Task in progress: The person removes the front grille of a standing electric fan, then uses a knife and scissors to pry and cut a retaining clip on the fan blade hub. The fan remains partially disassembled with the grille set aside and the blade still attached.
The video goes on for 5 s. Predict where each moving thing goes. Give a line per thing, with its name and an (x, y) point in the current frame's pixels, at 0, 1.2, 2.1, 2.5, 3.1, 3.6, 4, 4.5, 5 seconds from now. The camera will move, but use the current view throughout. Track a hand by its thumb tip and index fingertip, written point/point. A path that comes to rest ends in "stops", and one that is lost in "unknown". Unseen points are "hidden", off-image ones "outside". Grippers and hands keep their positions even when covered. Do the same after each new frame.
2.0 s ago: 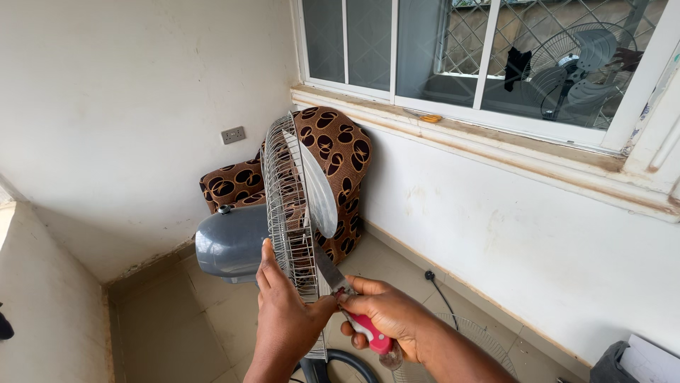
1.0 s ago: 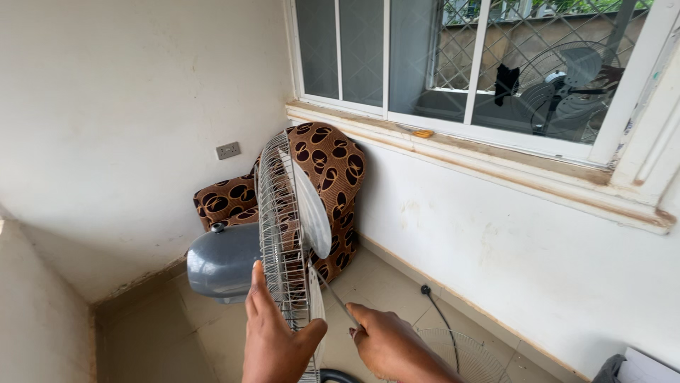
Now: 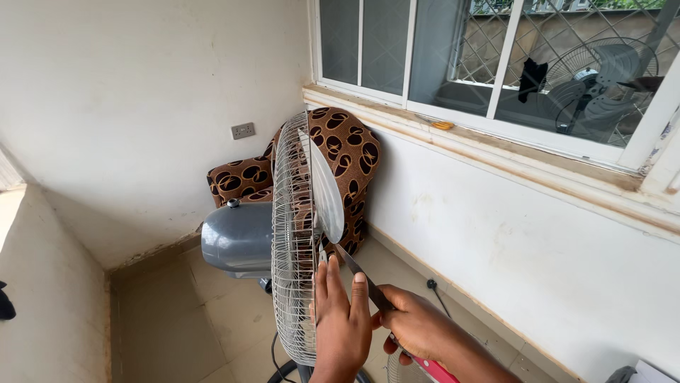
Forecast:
red-handled knife: (393, 319) (387, 204) (329, 187) (348, 258) (355, 281) (367, 264) (357, 236) (353, 225) (352, 222)
standing electric fan: (301, 239) (279, 239) (264, 247) (259, 257) (251, 259) (247, 260) (251, 249) stops
left hand: (358, 275)/(329, 259) (310, 199)/(297, 183) (321, 289)/(283, 273) (266, 286)/(234, 278) (242, 278)/(202, 281) (219, 280)/(225, 285) (226, 271)/(224, 276) (233, 271)/(216, 275) (235, 270)/(220, 275)
right hand: (383, 314)/(371, 304) (362, 215)/(365, 219) (312, 196)/(317, 183) (329, 269)/(333, 269) (342, 280)/(335, 267) (345, 260)/(313, 262) (334, 240)/(304, 247) (328, 229)/(299, 247) (328, 229)/(300, 252)

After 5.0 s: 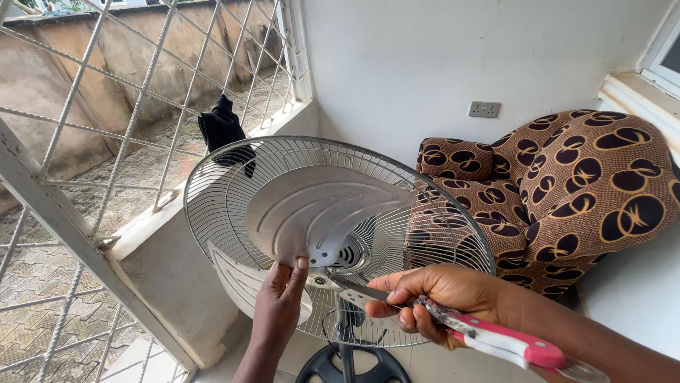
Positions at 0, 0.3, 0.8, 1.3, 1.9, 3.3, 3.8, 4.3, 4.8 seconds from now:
red-handled knife: (441, 315) (424, 324) (461, 317) (434, 311) (462, 325) (393, 340) (383, 342) (411, 348) (477, 284)
left hand: (303, 260)/(303, 252) (300, 257)/(302, 252) (300, 254)/(306, 262) (306, 253)/(311, 258) (304, 253)/(307, 256) (306, 260)/(308, 256) (317, 269)/(318, 278) (313, 265)/(315, 268) (306, 256)/(312, 250)
right hand: (395, 298)/(361, 293) (389, 313)/(368, 293) (423, 304)/(362, 277) (387, 295)/(361, 291) (412, 308)/(357, 277) (371, 316)/(365, 295) (349, 323)/(363, 293) (387, 331)/(374, 294) (383, 284)/(362, 270)

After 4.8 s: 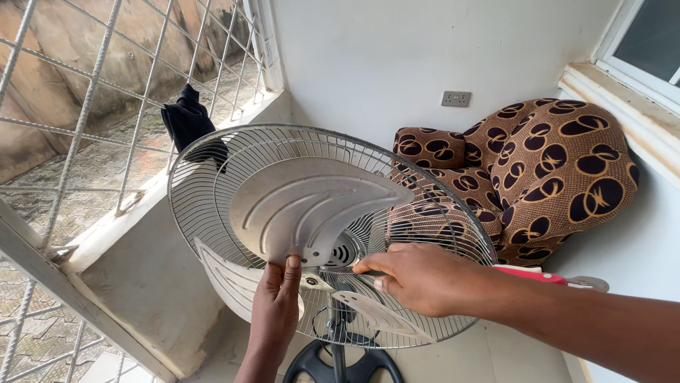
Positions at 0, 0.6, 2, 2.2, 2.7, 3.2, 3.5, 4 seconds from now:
red-handled knife: (478, 277) (475, 275) (447, 289) (447, 291) (350, 281) (463, 254) (470, 277) (470, 340)
left hand: (295, 257)/(300, 250) (290, 257)/(293, 250) (287, 258)/(301, 260) (285, 258)/(296, 255) (280, 257)/(295, 255) (285, 252)/(295, 250) (279, 262)/(290, 254) (300, 304)/(299, 313)
right hand: (381, 283)/(358, 269) (376, 281)/(361, 274) (391, 285)/(362, 270) (386, 285)/(363, 273) (359, 305)/(340, 275) (359, 276)/(341, 268) (376, 287)/(334, 268) (394, 299)/(370, 258)

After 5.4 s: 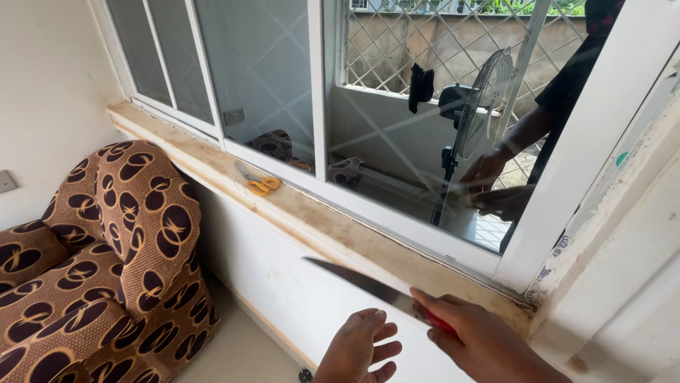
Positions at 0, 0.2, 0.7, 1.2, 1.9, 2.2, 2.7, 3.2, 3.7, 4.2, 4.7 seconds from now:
red-handled knife: (409, 305) (426, 272) (402, 256) (388, 240) (388, 240) (388, 240) (388, 240) hidden hidden hidden hidden
orange-handled scissors: (257, 182) (257, 182) (257, 182) (257, 182) (260, 218) (227, 348) outside outside outside outside outside
left hand: (378, 312)/(382, 317) (388, 298)/(386, 299) (308, 291)/(307, 291) unknown
right hand: (422, 335)/(408, 290) (452, 295)/(436, 261) (417, 276)/(397, 254) (299, 256)/(279, 237) (268, 225)/(266, 217) (259, 320)/(261, 314) outside unknown

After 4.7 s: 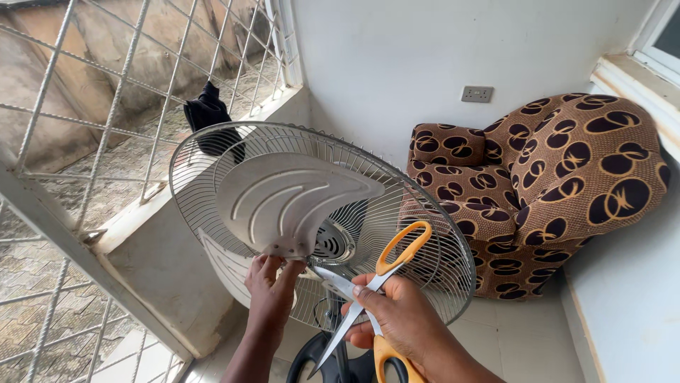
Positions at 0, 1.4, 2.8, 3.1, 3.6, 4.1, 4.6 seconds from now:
orange-handled scissors: (372, 293) (350, 291) (352, 327) (364, 348) (403, 297) (394, 283) (393, 286)
left hand: (300, 261)/(297, 254) (291, 255)/(292, 250) (277, 253)/(301, 281) (302, 247)/(306, 297) (314, 271)/(312, 284) (298, 269)/(270, 259) (327, 282)/(303, 259)
right hand: (360, 283)/(357, 283) (339, 292)/(329, 272) (490, 314)/(366, 312) (400, 329)/(371, 345) (453, 305)/(423, 291) (429, 278)/(397, 270) (431, 283)/(396, 273)

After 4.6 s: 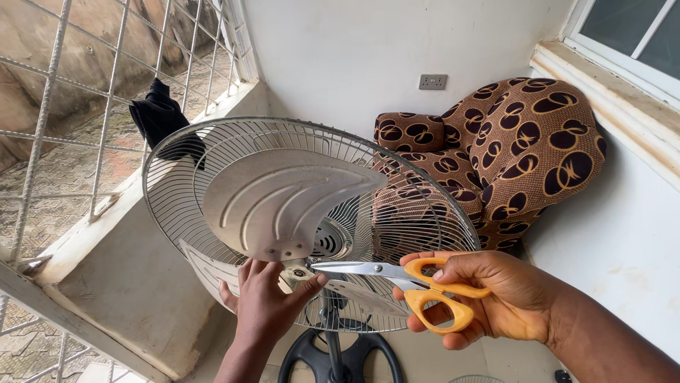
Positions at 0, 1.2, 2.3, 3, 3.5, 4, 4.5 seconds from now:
orange-handled scissors: (398, 274) (388, 265) (406, 273) (400, 280) (401, 283) (396, 286) (400, 279)
left hand: (326, 280)/(296, 258) (320, 278)/(293, 263) (322, 282)/(294, 271) (323, 282)/(294, 281) (324, 281)/(295, 282) (324, 282)/(298, 276) (324, 284)/(296, 273)
right hand: (440, 268)/(399, 261) (439, 283)/(378, 264) (422, 286)/(396, 271) (432, 272)/(398, 267) (432, 272)/(398, 269) (425, 291)/(397, 274) (435, 306)/(389, 268)

